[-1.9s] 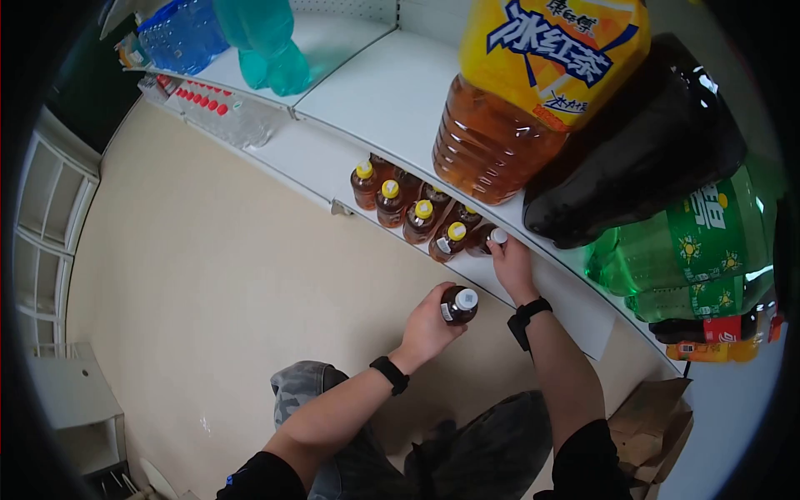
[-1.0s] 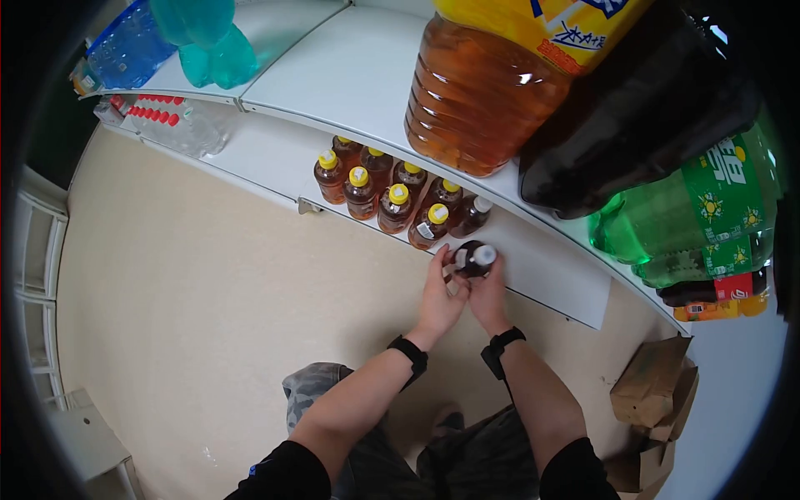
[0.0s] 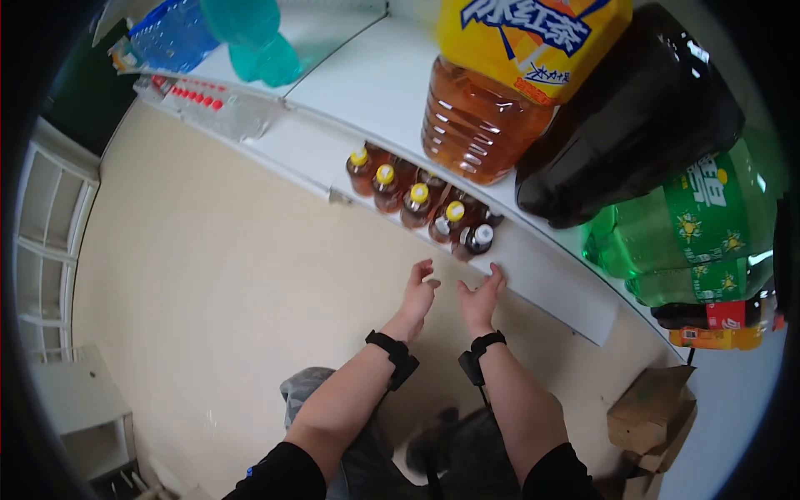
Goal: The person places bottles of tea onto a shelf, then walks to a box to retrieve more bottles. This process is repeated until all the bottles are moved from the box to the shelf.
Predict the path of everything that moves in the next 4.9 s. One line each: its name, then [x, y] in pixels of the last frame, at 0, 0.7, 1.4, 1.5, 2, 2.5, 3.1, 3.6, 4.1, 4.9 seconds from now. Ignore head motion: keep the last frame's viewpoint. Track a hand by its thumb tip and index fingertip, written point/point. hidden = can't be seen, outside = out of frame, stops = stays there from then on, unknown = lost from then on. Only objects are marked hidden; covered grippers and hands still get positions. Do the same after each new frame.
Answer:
left hand: [439, 284]/[434, 261] outside outside outside outside outside outside outside outside outside
right hand: [462, 282]/[493, 262] outside outside outside outside outside outside outside outside outside

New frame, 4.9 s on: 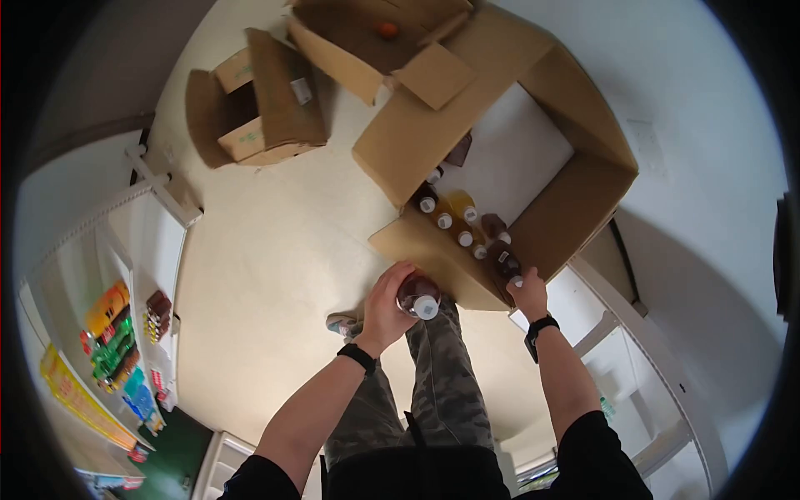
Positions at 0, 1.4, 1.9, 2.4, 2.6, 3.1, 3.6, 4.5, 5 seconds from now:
reddish-brown tea bottle with white cap: [505, 262] [159, 335] [153, 302] stops
reddish-brown tea bottle with white cap: [419, 297] [172, 380] [162, 339] [163, 322] [163, 321] [160, 305] stops
left hand: [424, 305]/[411, 268] [181, 373]/[175, 370] [174, 336]/[165, 331] [173, 316]/[167, 314] [169, 317]/[165, 317] [167, 318]/[167, 313] [171, 332]/[171, 324] [248, 411]/[250, 399] [330, 373]/[333, 360]
right hand: [509, 285]/[525, 275] [158, 338]/[150, 335] [149, 308]/[145, 300] [174, 310]/[166, 303] [173, 313]/[166, 306] [170, 304]/[162, 294] [170, 310]/[161, 297] [346, 402]/[352, 393] [471, 363]/[488, 352]

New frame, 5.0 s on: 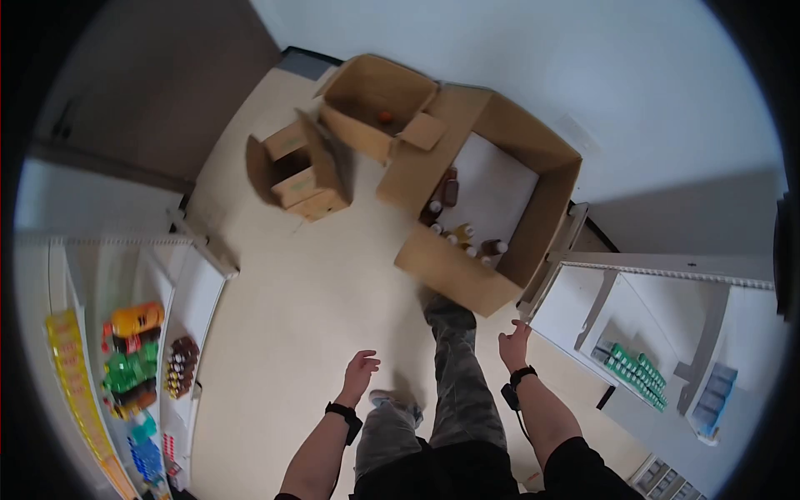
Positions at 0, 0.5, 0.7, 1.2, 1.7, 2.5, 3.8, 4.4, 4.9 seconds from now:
dark red tea bottle with white cap: [431, 211] [431, 211] [431, 211] hidden hidden [434, 208] [181, 361] [178, 343] [175, 348]
dark red tea bottle with white cap: [450, 189] [450, 189] [450, 189] [458, 194] [437, 200] [371, 234] [186, 413] [184, 390] [181, 380]
left hand: [373, 361]/[374, 352] [450, 221]/[448, 218] [447, 209]/[449, 205] [441, 208]/[441, 200] [446, 218]/[434, 196] [398, 250]/[371, 238] [208, 402]/[198, 399] [203, 376]/[195, 375] [198, 365]/[186, 363]
right hand: [501, 335]/[513, 321] [519, 229]/[522, 219] [480, 218]/[484, 212] [447, 201]/[464, 201] [452, 217]/[453, 204] [434, 215]/[436, 193] [182, 366]/[177, 355] [177, 346]/[173, 336] [200, 363]/[191, 358]

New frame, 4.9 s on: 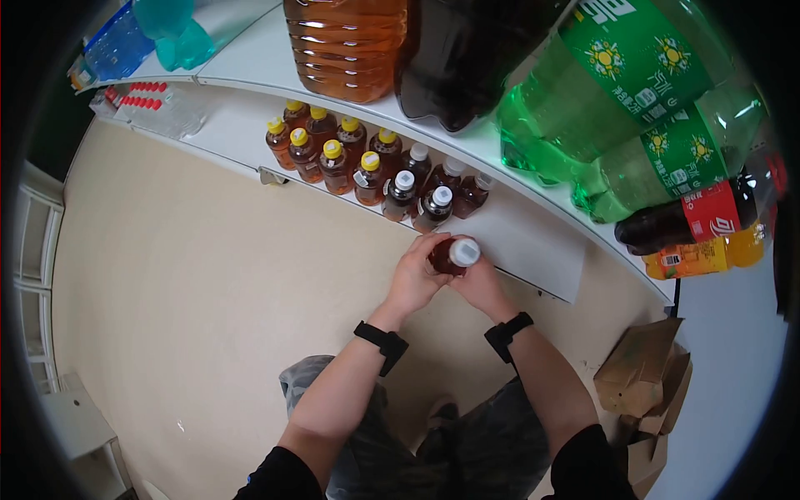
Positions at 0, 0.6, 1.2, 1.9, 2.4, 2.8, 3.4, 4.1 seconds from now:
dark red tea bottle with white cap: [452, 256] [464, 222] stops
left hand: [451, 277]/[446, 233] [447, 281]/[446, 257] [452, 342]/[456, 313] outside outside outside outside outside/[642, 498]
right hand: [444, 271]/[449, 241] [450, 240]/[474, 216] [491, 302]/[523, 269] outside outside outside outside [594, 485]/[593, 480]

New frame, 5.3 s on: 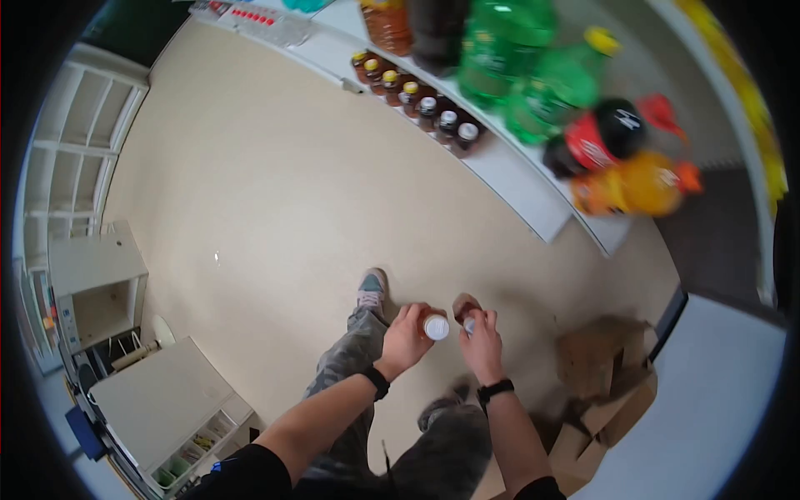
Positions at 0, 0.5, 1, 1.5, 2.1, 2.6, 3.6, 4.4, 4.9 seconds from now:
pinkish tea bottle with white cap: [432, 324] [435, 166] [443, 184] [492, 149] [481, 141] [481, 141] hidden hidden hidden
dark brown tea bottle with white cap: [468, 314] [423, 215] [430, 211] [430, 211] [430, 211] [438, 198] [439, 135] hidden hidden
left hand: [433, 333]/[427, 307] [434, 183]/[425, 167] [444, 195]/[443, 173] [433, 201]/[441, 179] [423, 190]/[432, 173] [428, 185]/[434, 168] [384, 215]/[390, 209] unknown
right hand: [464, 330]/[473, 314] [429, 218]/[430, 209] [436, 199]/[446, 171] [493, 159]/[509, 142] [461, 205]/[463, 186] [448, 208]/[457, 194] [530, 334]/[530, 332] unknown

